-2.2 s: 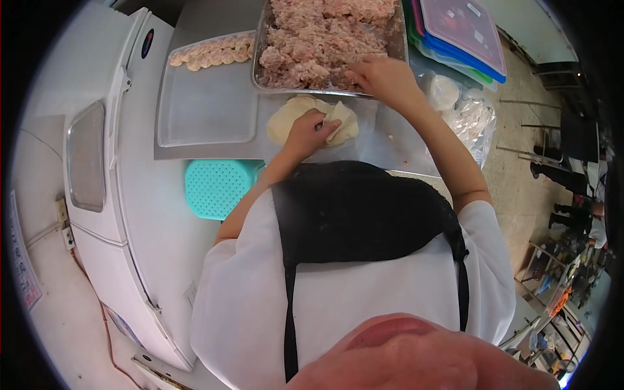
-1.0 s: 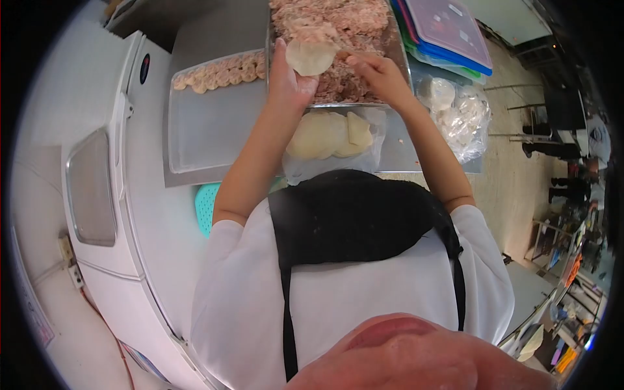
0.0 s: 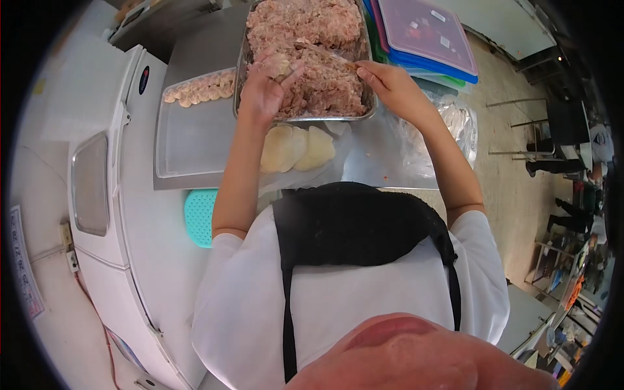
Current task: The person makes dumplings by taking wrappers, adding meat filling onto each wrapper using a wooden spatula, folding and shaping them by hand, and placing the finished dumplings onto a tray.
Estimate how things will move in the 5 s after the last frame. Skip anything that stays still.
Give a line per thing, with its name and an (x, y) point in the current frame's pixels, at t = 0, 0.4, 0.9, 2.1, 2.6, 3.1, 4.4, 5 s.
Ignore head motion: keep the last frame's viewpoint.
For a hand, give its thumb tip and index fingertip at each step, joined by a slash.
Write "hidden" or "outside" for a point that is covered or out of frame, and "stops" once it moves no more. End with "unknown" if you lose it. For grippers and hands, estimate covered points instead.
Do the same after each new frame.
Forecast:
wooden spatula: (333, 58) (334, 87) (352, 79) (236, 108) (206, 117) (301, 115) (331, 89) (335, 111)
round dumpling wrapper: (279, 68) (303, 84) (288, 77) (214, 100) (187, 113) (166, 109) (185, 102) (185, 102)
left hand: (267, 58)/(277, 48) (321, 94)/(321, 72) (306, 89)/(288, 71) (228, 118)/(225, 102) (196, 124)/(192, 107) (173, 110)/(158, 100) (269, 145)/(268, 132) (287, 144)/(285, 141)
right hand: (361, 74)/(358, 65) (365, 95)/(357, 85) (378, 86)/(372, 79) (264, 119)/(268, 102) (229, 129)/(232, 116) (313, 141)/(313, 133) (353, 90)/(356, 90) (355, 106)/(356, 104)

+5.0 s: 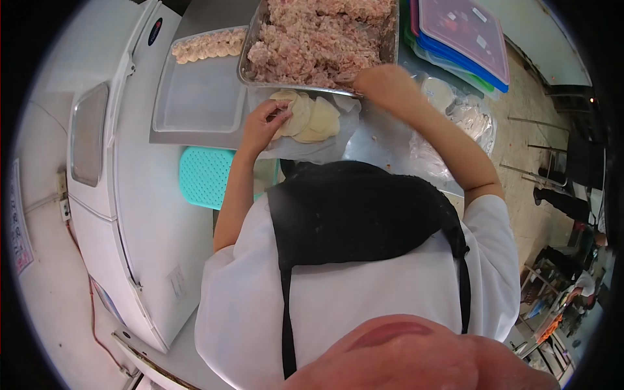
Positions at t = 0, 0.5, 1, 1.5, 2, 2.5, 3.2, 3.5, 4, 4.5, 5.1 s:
wooden spatula: (347, 85) (331, 84) (299, 80) (293, 36) (297, 57) (342, 41) (344, 43) (379, 53) (315, 68) (239, 73) (298, 78)
round dumpling wrapper: (291, 111) (271, 97) (274, 92) (269, 51) (264, 41) (273, 23) (309, 42) (311, 47) (275, 59) (184, 79) (157, 66)
left hand: (288, 112)/(287, 108) (258, 85)/(266, 78) (271, 87)/(279, 79) (252, 40)/(272, 32) (233, 27)/(275, 21) (291, 34)/(291, 7) (324, 56)/(314, 44) (329, 67)/(318, 38) (302, 77)/(302, 48) (218, 80)/(217, 62) (172, 63)/(167, 52)
right hand: (370, 84)/(371, 82) (347, 88)/(358, 90) (310, 82)/(321, 85) (304, 64)/(302, 62) (333, 80)/(332, 66) (366, 53)/(364, 50) (381, 61)/(375, 50) (406, 68)/(404, 62) (355, 81)/(354, 71) (267, 88)/(276, 74) (306, 105)/(309, 99)

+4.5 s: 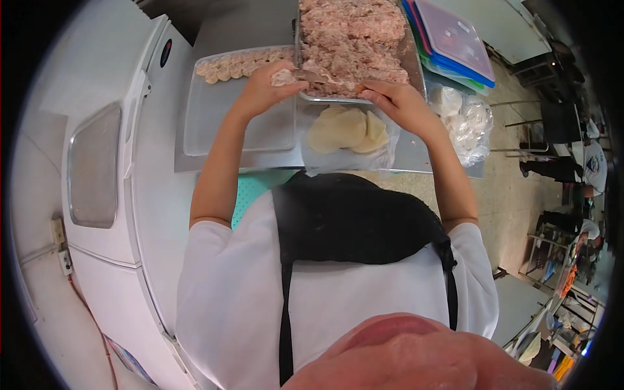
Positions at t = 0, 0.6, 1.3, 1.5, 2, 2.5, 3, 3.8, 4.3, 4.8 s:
wooden spatula: (331, 82) (371, 91) (381, 93) (421, 96) (407, 99) (418, 98) (417, 87) (397, 91) (392, 95) (364, 95)
round dumpling wrapper: (283, 78) (194, 79) (199, 78) (199, 83) stops
translucent plastic tray: (242, 102) (242, 102) (242, 102) (244, 100) (246, 97) (270, 91) (243, 96) (234, 108) stops
left hand: (304, 88)/(295, 71) (200, 82)/(194, 69) (202, 86)/(197, 77) (196, 86)/(189, 79) (195, 78)/(189, 73) (346, 112)/(341, 105) (288, 112)/(281, 104) (350, 134)/(346, 124) (349, 125)/(346, 119) (335, 101)/(338, 98)
right hand: (367, 97)/(365, 86) (386, 114)/(381, 110) (404, 112)/(406, 104) (444, 97)/(451, 100) (426, 106)/(430, 109) (431, 100)/(435, 100) (437, 86)/(444, 87) (416, 96)/(422, 99) (400, 99)/(409, 102) (382, 99)/(384, 100)

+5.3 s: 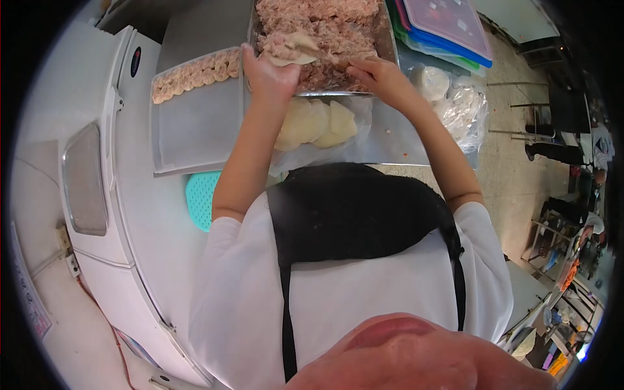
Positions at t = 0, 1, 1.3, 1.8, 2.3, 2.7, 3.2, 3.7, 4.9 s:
wooden spatula: (328, 58) (370, 46) (364, 54) (376, 48) (375, 47) (382, 53) (268, 79) (237, 99) (356, 101)
round dumpling wrapper: (291, 50) (332, 44) (329, 56) (312, 47) (323, 48) (309, 53) (233, 73) (207, 101) (234, 77)
left hand: (245, 46)/(278, 31) (363, 54)/(361, 16) (350, 65)/(345, 41) (345, 56)/(319, 34) (347, 58)/(336, 38) (339, 78)/(327, 39) (247, 93)/(242, 68) (219, 127)/(215, 103) (238, 87)/(229, 61)
right hand: (352, 73)/(350, 63) (413, 64)/(401, 64) (395, 61)/(386, 52) (404, 55)/(400, 50) (410, 61)/(402, 52) (413, 75)/(407, 69) (314, 93)/(317, 79) (272, 121)/(278, 103) (371, 141)/(371, 133)

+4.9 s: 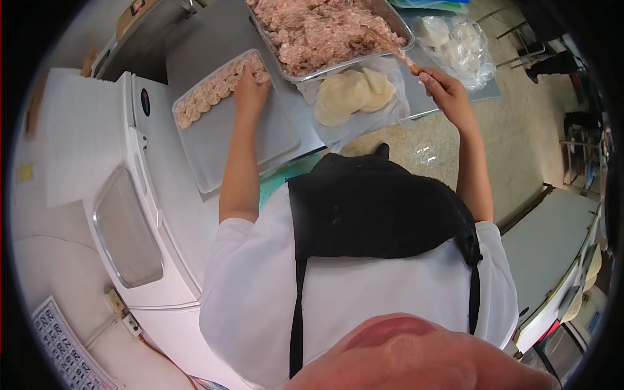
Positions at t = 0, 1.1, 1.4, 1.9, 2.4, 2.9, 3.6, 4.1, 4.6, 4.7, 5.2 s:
wooden spatula: (394, 49) (403, 36) (391, 41) (381, 44) (332, 46) outside (349, 8) outside (378, 21) (374, 15) (393, 3)
round dumpling wrapper: (378, 86) (389, 73) (385, 67) (377, 72) (357, 64) (326, 24) (313, 7) outside (366, 16) (358, 15) (359, 10)
left hand: (269, 82)/(251, 61) (380, 84)/(377, 76) (365, 72)/(364, 71) (362, 73)/(358, 73) (352, 71)/(348, 66) (303, 16)/(314, 11) (269, 7)/outside outside (369, 30)/(354, 13) (369, 25)/(347, 16) (369, 20)/outside
right hand: (422, 77)/(416, 75) (412, 29)/(417, 27) (404, 45)/(408, 45) (398, 40)/(404, 42) (344, 47)/(351, 46) (365, 4)/(358, 19) (385, 17)/(381, 11) outside/(394, 3) (409, 21)/(397, 20) (403, 12)/(393, 8) (418, 8)/(408, 7)

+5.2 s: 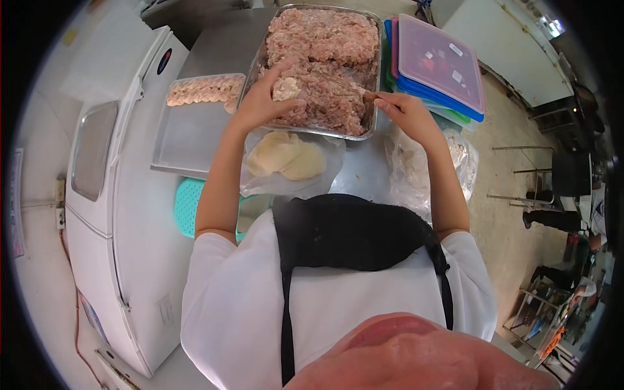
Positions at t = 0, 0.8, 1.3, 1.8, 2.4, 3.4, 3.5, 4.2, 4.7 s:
wooden spatula: (355, 90) (242, 111) (317, 125) (314, 124) (349, 127) (326, 126) (304, 127) (266, 109) (301, 107)
round dumpling wrapper: (287, 90) (225, 102) (207, 114) (222, 102) (219, 108) stops
round dumpling wrapper: hidden hidden hidden (261, 153) (280, 154) (222, 106) (212, 105) (216, 100) (265, 77)
left hand: (305, 100)/(296, 68) (241, 119)/(239, 103) (209, 122)/(206, 106) (227, 110)/(217, 89) (279, 156)/(278, 144) (212, 103)/(221, 96) (198, 100)/(208, 94) (204, 90)/(216, 86) (238, 63)/(268, 59)
right hand: (376, 104)/(373, 99) (276, 131)/(281, 118) (318, 152)/(320, 145) (323, 151)/(327, 142) (365, 133)/(370, 135) (338, 133)/(345, 134) (320, 133)/(327, 134) (282, 118)/(288, 124) (320, 117)/(325, 106)

